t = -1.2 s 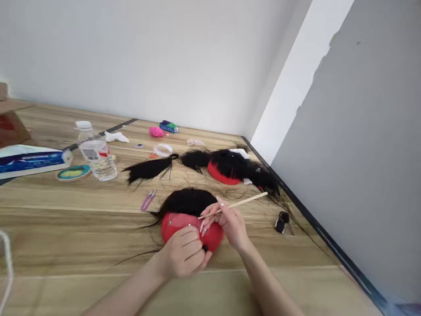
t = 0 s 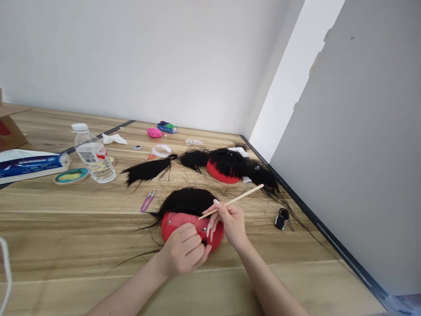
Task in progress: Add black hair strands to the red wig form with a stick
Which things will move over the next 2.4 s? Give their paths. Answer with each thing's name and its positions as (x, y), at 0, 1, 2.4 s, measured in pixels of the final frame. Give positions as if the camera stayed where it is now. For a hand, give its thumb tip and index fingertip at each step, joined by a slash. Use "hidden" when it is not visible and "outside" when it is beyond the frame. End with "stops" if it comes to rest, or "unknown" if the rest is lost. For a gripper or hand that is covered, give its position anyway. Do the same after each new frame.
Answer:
right hand: (214, 202)/(206, 214) (218, 199)/(211, 213) (223, 192)/(214, 201)

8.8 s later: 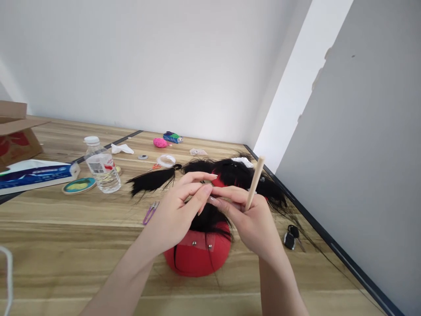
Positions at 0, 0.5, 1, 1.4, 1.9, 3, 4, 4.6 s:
thin wooden stick: (253, 187) (268, 180) (243, 187) (250, 180) (228, 194) (236, 190) (204, 200) (210, 200)
thin lock of black hair: (204, 204) (153, 222) (189, 232) (170, 202) (198, 221) (188, 211) (178, 196) (152, 195)
left hand: (210, 187)/(201, 214) (168, 162)/(164, 186) (214, 190)/(208, 214) (170, 162)/(170, 191) (200, 180)/(203, 204) (195, 174)/(192, 201) (180, 162)/(175, 186) (159, 158)/(156, 181)
right hand: (213, 200)/(207, 193) (236, 188)/(233, 186) (215, 199)/(208, 184) (222, 189)/(215, 186) (199, 210)/(194, 203) (199, 205)/(194, 195) (189, 219)/(183, 220) (187, 214)/(184, 201)

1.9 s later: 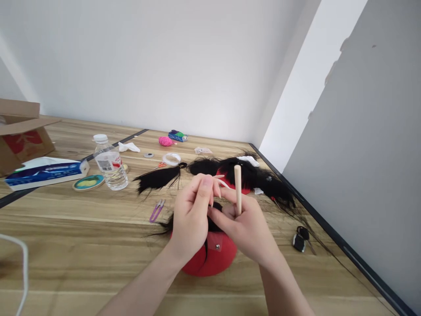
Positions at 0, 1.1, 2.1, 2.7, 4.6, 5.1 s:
thin wooden stick: (238, 192) (247, 188) (212, 198) (219, 198) (217, 232) (209, 226)
red wig form with black hair: (205, 241) (205, 241) (205, 241) (205, 241) (201, 238) (196, 234)
thin lock of black hair: (208, 219) (197, 210) (186, 193) (161, 192) (130, 170) hidden
left hand: (210, 177)/(213, 202) (205, 171)/(202, 199) (189, 159)/(184, 183) (168, 155)/(165, 177) (137, 150)/(131, 167) (162, 163)/(165, 174)
right hand: (209, 208)/(202, 201) (208, 203)/(202, 193) (197, 218)/(192, 218) (196, 213)/(192, 199) (196, 236)/(202, 204) (191, 240)/(197, 200)

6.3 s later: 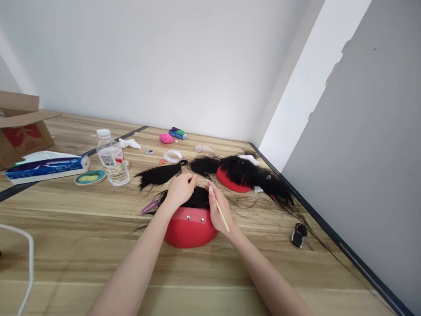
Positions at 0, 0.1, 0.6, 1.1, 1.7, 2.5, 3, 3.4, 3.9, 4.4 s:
thin wooden stick: (219, 208) (224, 205) (209, 213) (216, 211) (226, 202) (232, 186) (226, 186) stops
thin lock of black hair: hidden hidden hidden (172, 180) (181, 200) hidden hidden hidden hidden hidden
left hand: (198, 177)/(196, 188) (199, 177)/(196, 189) (196, 173)/(191, 185) (182, 157)/(177, 172) (209, 183)/(198, 196) (201, 176)/(196, 189) stops
right hand: (211, 192)/(206, 183) (216, 189)/(211, 179) (192, 217)/(195, 193) (200, 201)/(198, 194) (218, 188)/(212, 190) (210, 193)/(212, 202) (206, 194)/(208, 203) stops

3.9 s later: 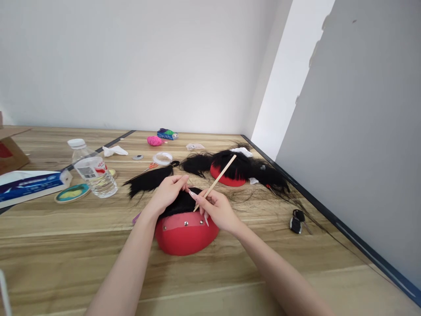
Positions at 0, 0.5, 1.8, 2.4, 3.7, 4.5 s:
red wig form with black hair: (187, 223) (187, 223) (187, 223) (187, 223) (196, 224) (197, 224)
thin lock of black hair: hidden hidden hidden (152, 236) (188, 219) hidden
left hand: (190, 176)/(183, 189) (191, 176)/(184, 190) (190, 176)/(184, 190) (191, 214)/(174, 230) (185, 222)/(184, 235) (188, 221)/(185, 237)
right hand: (193, 196)/(198, 205) (193, 198)/(197, 205) (200, 192)/(197, 207) (198, 195)/(199, 207) (206, 188)/(200, 205) (210, 183)/(204, 201)

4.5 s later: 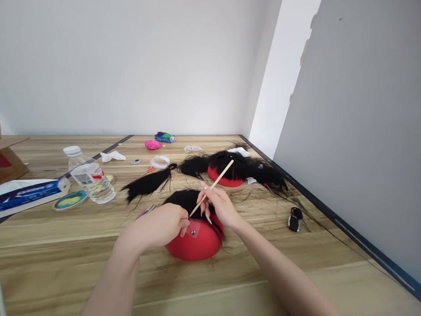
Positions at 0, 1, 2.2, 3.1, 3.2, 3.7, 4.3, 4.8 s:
thin lock of black hair: hidden hidden (143, 257) (156, 262) (157, 263) (149, 260) (146, 262) (146, 263)
left hand: (183, 224)/(180, 239) (182, 222)/(182, 236) (173, 229)/(171, 239) (183, 222)/(184, 236) (183, 223)/(183, 237) (175, 231)/(176, 241) (174, 233)/(174, 245) (168, 237)/(167, 246)

